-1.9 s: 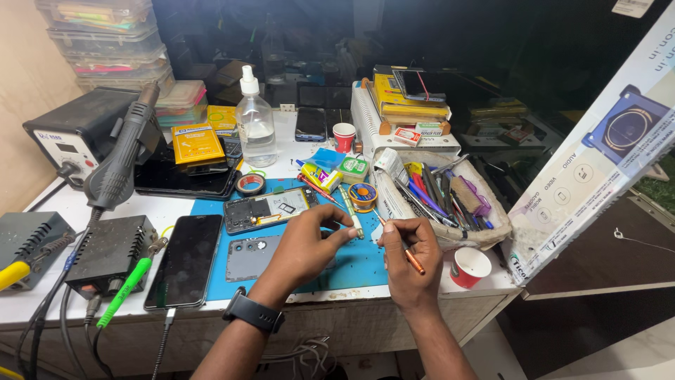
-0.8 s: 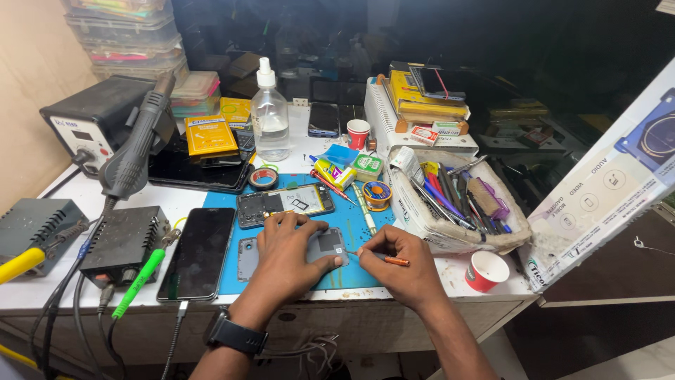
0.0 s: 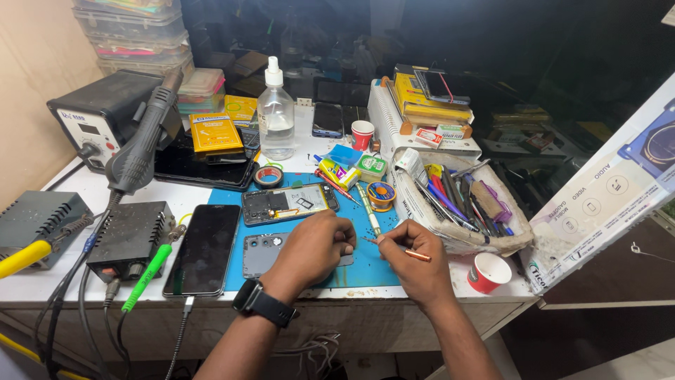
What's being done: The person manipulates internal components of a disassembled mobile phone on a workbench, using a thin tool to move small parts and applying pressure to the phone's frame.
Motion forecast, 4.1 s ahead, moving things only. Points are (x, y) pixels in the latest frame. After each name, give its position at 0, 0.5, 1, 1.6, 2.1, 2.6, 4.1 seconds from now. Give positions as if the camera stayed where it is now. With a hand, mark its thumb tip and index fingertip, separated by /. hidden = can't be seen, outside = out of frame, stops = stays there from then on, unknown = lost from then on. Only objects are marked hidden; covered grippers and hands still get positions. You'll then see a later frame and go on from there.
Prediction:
thin orange-handled precision tool: (404, 250) (413, 247) (417, 245) (392, 255) (378, 266) stops
left hand: (348, 252)/(348, 247) (348, 240)/(346, 244) (371, 246)/(374, 212) (339, 259)/(325, 225) (332, 246)/(324, 225) stops
right hand: (382, 242)/(382, 244) (390, 234)/(393, 238) (399, 230)/(402, 232) (371, 247)/(376, 248) (359, 264)/(366, 265) stops

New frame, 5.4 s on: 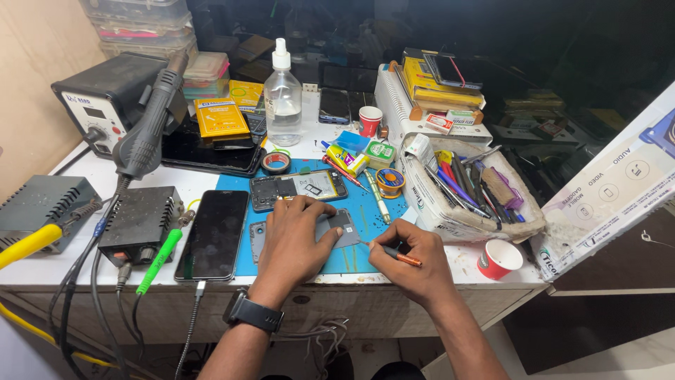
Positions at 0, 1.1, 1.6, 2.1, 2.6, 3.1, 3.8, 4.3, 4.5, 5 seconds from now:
thin orange-handled precision tool: (392, 252) (382, 235) (389, 235) (384, 256) (385, 238) (386, 220) (380, 227) stops
right hand: (373, 247)/(379, 248) (352, 246)/(370, 239) (361, 237)/(376, 228) (364, 247)/(364, 239) (374, 239)/(376, 224) (368, 215)/(367, 198) (364, 224)/(367, 226) stops

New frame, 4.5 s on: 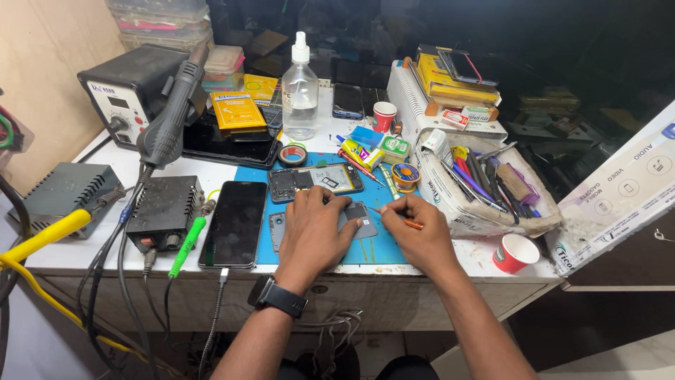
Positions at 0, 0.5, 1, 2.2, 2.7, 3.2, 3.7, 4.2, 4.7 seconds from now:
right hand: (384, 210)/(386, 214) (382, 214)/(384, 216) (383, 215)/(386, 217) (381, 211)/(382, 216) (387, 201)/(390, 201) (372, 207)/(372, 203) (404, 205)/(416, 197) (372, 213)/(371, 206) (375, 214)/(377, 202)

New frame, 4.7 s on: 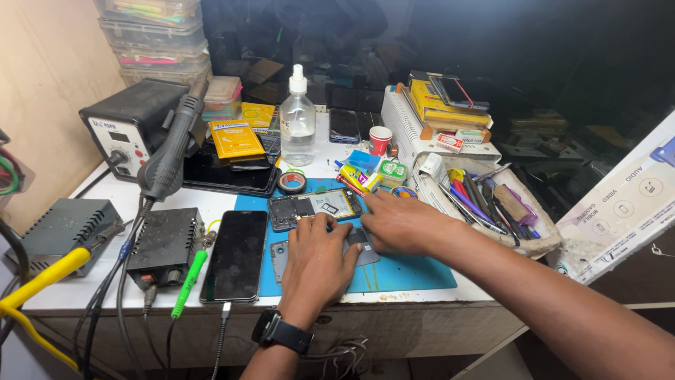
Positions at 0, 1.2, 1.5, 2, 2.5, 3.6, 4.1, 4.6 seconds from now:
left hand: (358, 247)/(349, 227) (377, 261)/(344, 222) stops
right hand: (377, 239)/(378, 227) (380, 236)/(380, 233) (376, 239)/(378, 233) (390, 231)/(395, 224) (373, 234)/(377, 229) (380, 240)/(384, 234) stops

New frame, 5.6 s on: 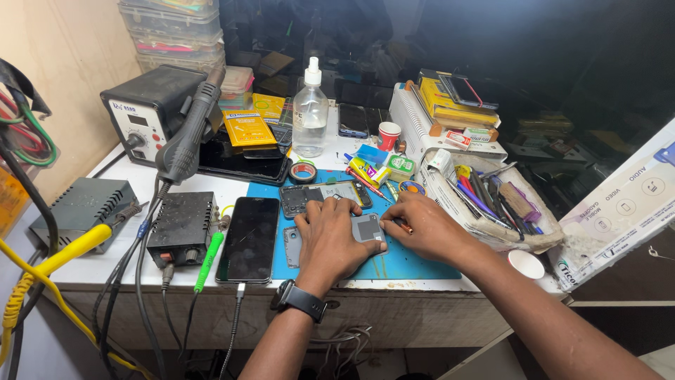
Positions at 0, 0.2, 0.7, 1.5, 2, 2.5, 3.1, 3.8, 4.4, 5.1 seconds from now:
thin orange-handled precision tool: (401, 225) (401, 222) (404, 222) (402, 222) (406, 222) (408, 225) (412, 220) (401, 225) (419, 226) (417, 241)
left hand: (387, 249)/(356, 212) (386, 249)/(355, 211) (385, 249)/(356, 210) (387, 248)/(356, 212) (387, 248)/(356, 212) (387, 248)/(356, 211) (388, 248)/(356, 212) (387, 248)/(356, 211) (377, 237)/(357, 216) (374, 236)/(358, 219)
right hand: (384, 228)/(386, 224) (384, 228)/(388, 225) (385, 229)/(389, 220) (383, 223)/(384, 221) (385, 223)/(387, 221) (385, 224)/(386, 223) (398, 215)/(403, 213) (383, 224)/(389, 216) (402, 220)/(397, 205) (399, 239)/(400, 240)

